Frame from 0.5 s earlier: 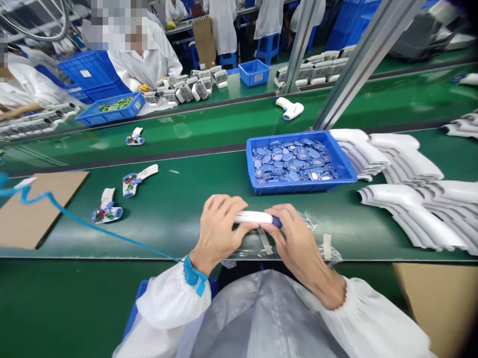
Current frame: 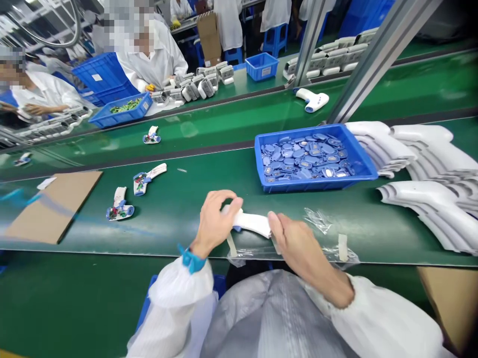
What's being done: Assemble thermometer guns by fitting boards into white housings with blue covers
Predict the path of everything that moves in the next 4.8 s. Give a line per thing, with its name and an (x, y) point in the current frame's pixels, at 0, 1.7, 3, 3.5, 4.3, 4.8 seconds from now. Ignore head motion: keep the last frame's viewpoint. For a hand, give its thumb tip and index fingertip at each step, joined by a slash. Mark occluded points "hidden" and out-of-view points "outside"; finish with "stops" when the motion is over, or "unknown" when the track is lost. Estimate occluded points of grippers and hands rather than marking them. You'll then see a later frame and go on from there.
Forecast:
white and blue thermometer gun: (249, 222) (216, 192) (262, 112) stops
housing half with circuit board: (152, 137) (152, 137) (189, 105) (217, 207) (284, 207) (262, 212)
white housing shell: hidden hidden hidden (410, 192) (420, 195) (276, 227)
left hand: (241, 202)/(239, 209) (200, 178)/(209, 193) (197, 110)/(198, 113) (268, 221)/(261, 215) (270, 215)/(268, 211) (279, 223)/(276, 213)
right hand: (268, 216)/(272, 236) (233, 216)/(233, 211) (286, 210)/(280, 197) (261, 210)/(260, 214) (447, 202)/(464, 211) (292, 227)/(292, 213)

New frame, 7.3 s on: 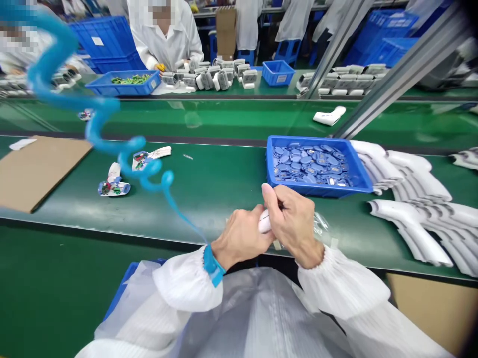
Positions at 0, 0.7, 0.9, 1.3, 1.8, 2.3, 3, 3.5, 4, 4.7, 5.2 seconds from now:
housing half with circuit board: (266, 218) (265, 202) (239, 195) (234, 185) (266, 191) (272, 214) (258, 214) (213, 120) (270, 101) stops
housing half with circuit board: (147, 157) (147, 157) (147, 157) (147, 157) (147, 157) (147, 157) (147, 157) (147, 157) (192, 178) (273, 216) (267, 204)
white housing shell: (265, 224) (255, 208) (243, 199) (232, 182) (271, 195) (275, 217) (258, 216) (213, 123) (269, 100) stops
small blue cover: hidden hidden hidden (285, 154) (282, 193) (300, 222) (265, 158) (237, 108) (287, 100) stops
left hand: (275, 230)/(271, 219) (258, 218)/(252, 211) (235, 210)/(237, 192) (237, 185)/(235, 189) (273, 203)/(273, 188) (264, 194)/(257, 209) (246, 173)/(242, 194) (190, 116)/(186, 132) unknown
right hand: (265, 186)/(277, 213) (284, 175)/(278, 183) (290, 164)/(285, 161) (285, 154)/(284, 156) (289, 188)/(277, 182) (289, 220)/(285, 213) (254, 221)/(254, 222) (288, 208)/(284, 191) unknown

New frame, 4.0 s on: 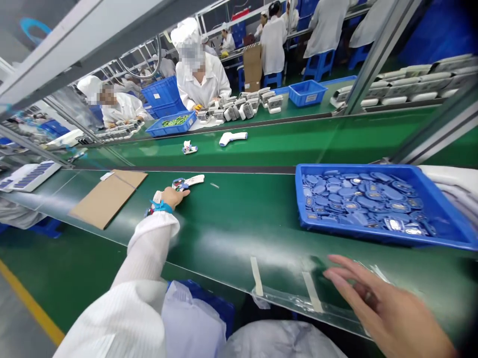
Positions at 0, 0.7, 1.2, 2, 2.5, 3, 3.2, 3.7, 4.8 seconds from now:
housing half with circuit board: (217, 211) (307, 267) (301, 250) (310, 252) (300, 252) (299, 265) (297, 260) (292, 250) (301, 232)
white housing shell: outside outside outside (337, 280) (299, 266) (298, 272) (297, 268) (295, 258) (301, 240)
small blue cover: hidden hidden hidden hidden hidden hidden hidden (309, 200) (322, 232)

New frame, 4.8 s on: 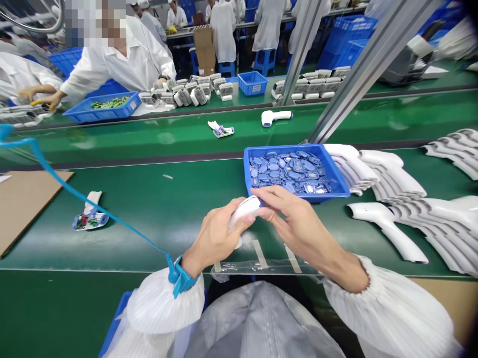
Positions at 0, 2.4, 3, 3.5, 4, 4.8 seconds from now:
housing half with circuit board: (245, 206) (235, 126) stops
housing half with circuit board: (221, 130) (259, 117) (234, 224) (247, 225) (262, 231) (235, 231)
white housing shell: (245, 213) (236, 125) stops
white housing shell: (385, 221) (385, 221) (385, 221) (385, 221) (334, 226) (238, 236)
left hand: (253, 216)/(254, 205) (206, 146)/(199, 151) (246, 228)/(247, 221) (244, 220)/(239, 218) (262, 226)/(262, 227) (256, 246)/(248, 234)
right hand: (260, 206)/(250, 196) (245, 115)/(250, 112) (259, 225)/(250, 219) (316, 232)/(319, 234) unknown

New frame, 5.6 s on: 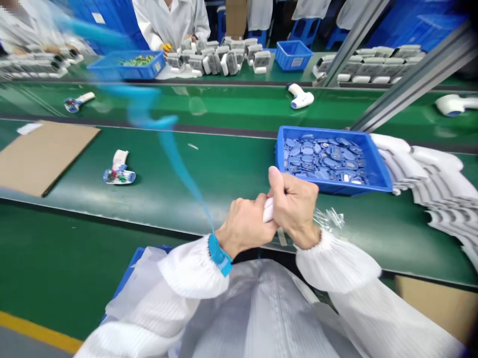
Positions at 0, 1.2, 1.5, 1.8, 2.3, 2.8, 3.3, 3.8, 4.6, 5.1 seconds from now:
housing half with circuit board: (269, 206) (246, 188) (245, 173) (243, 182) (274, 190) (276, 193) (281, 219) (269, 207) (230, 134) (328, 97)
white housing shell: (268, 212) (249, 192) (250, 174) (247, 178) (282, 193) (283, 196) (289, 222) (273, 209) (230, 136) (329, 96)
small blue cover: hidden hidden (287, 163) (294, 161) (289, 186) (286, 202) (283, 216) (281, 229) (244, 152) hidden
left hand: (278, 221)/(270, 212) (242, 204)/(238, 188) (239, 187)/(233, 183) (237, 172)/(239, 180) (280, 198)/(278, 192) (280, 200)/(279, 194) (266, 193)/(256, 215) (242, 175)/(242, 196) (217, 135)/(205, 150) unknown
right hand: (275, 174)/(276, 205) (299, 159)/(293, 159) (285, 163)/(284, 163) (298, 151)/(294, 156) (288, 190)/(284, 177) (290, 193)/(279, 186) (286, 228)/(279, 221) (262, 214)/(257, 224) (282, 213)/(277, 202) unknown

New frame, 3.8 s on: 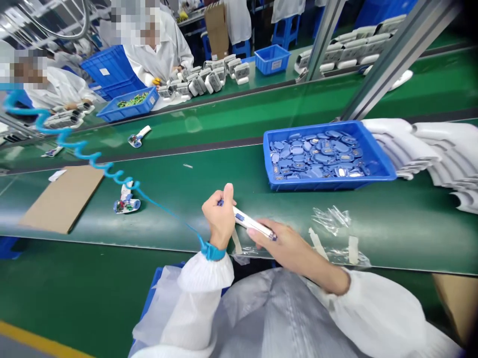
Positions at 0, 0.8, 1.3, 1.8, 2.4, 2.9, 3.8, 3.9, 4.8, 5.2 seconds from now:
housing half with circuit board: (246, 220) (193, 158) (274, 110) stops
housing half with circuit board: (139, 137) (139, 137) hidden hidden (276, 227) (345, 224) (321, 205) (326, 208) (274, 221) (267, 236)
white housing shell: (246, 223) (193, 160) (275, 109) stops
white housing shell: hidden hidden hidden hidden outside outside (368, 223) (348, 224) (272, 229) (272, 247)
small blue cover: (274, 237) (230, 163) hidden hidden hidden hidden hidden hidden hidden hidden
left hand: (227, 188)/(232, 208) (201, 153)/(194, 169) unknown
right hand: (253, 224)/(253, 233) (272, 221)/(270, 208) unknown

